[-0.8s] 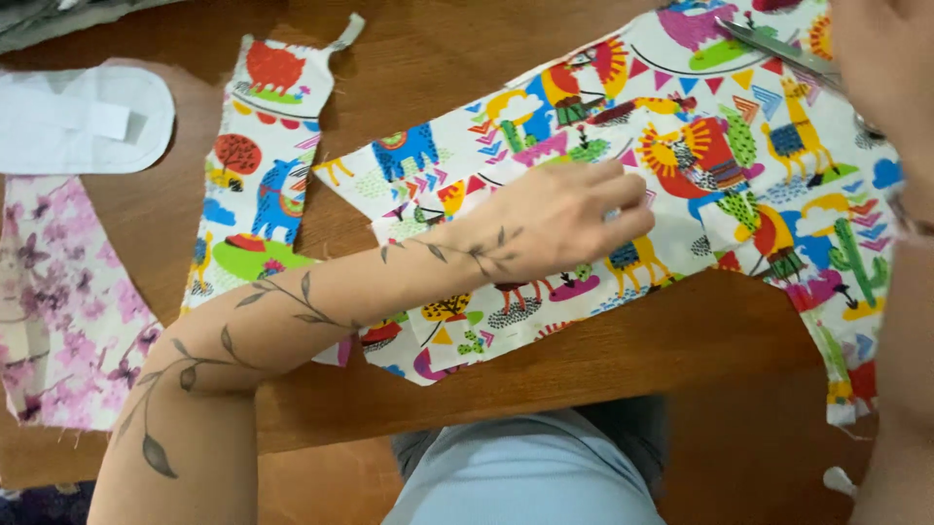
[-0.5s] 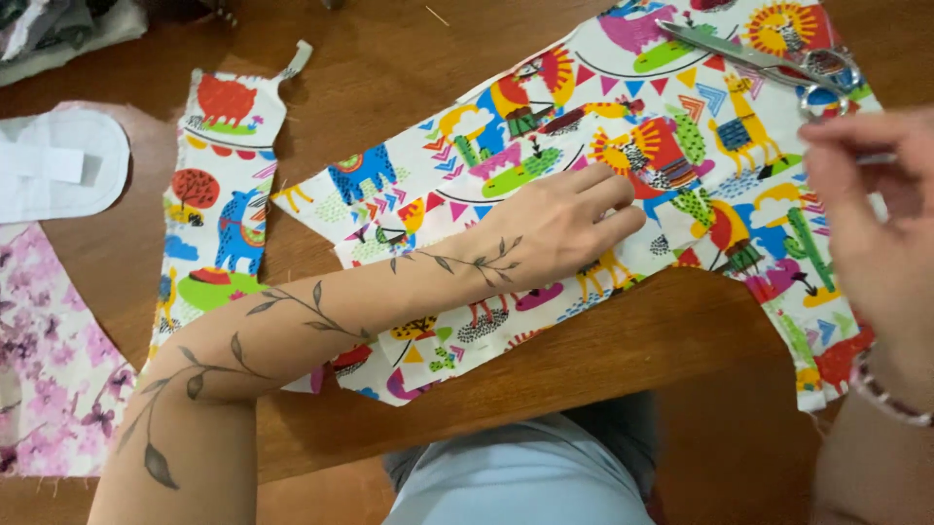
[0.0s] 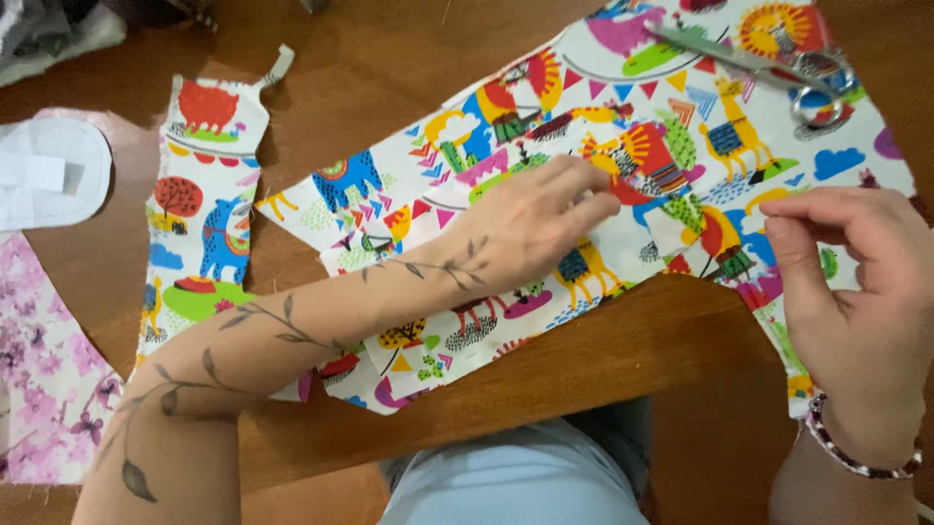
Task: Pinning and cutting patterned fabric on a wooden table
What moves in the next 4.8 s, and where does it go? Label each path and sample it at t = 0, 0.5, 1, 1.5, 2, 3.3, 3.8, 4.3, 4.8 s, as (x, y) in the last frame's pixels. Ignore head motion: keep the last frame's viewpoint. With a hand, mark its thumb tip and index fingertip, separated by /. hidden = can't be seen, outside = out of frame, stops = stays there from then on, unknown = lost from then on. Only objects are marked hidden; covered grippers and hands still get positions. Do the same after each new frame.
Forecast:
left hand: (586, 215)/(611, 197) (601, 254)/(615, 199) (614, 279)/(622, 188) (617, 284)/(626, 187) (617, 283)/(624, 185) (615, 287)/(649, 203) (616, 287)/(648, 206) (649, 245)/(636, 217) (651, 250)/(674, 188)
right hand: (782, 209)/(773, 207) (636, 304)/(621, 298) (641, 313)/(631, 308) (682, 296)/(673, 294) (651, 297)/(644, 296) (657, 309)/(646, 307) (656, 310)/(648, 308) (656, 310)/(649, 306) (705, 276)/(708, 271)

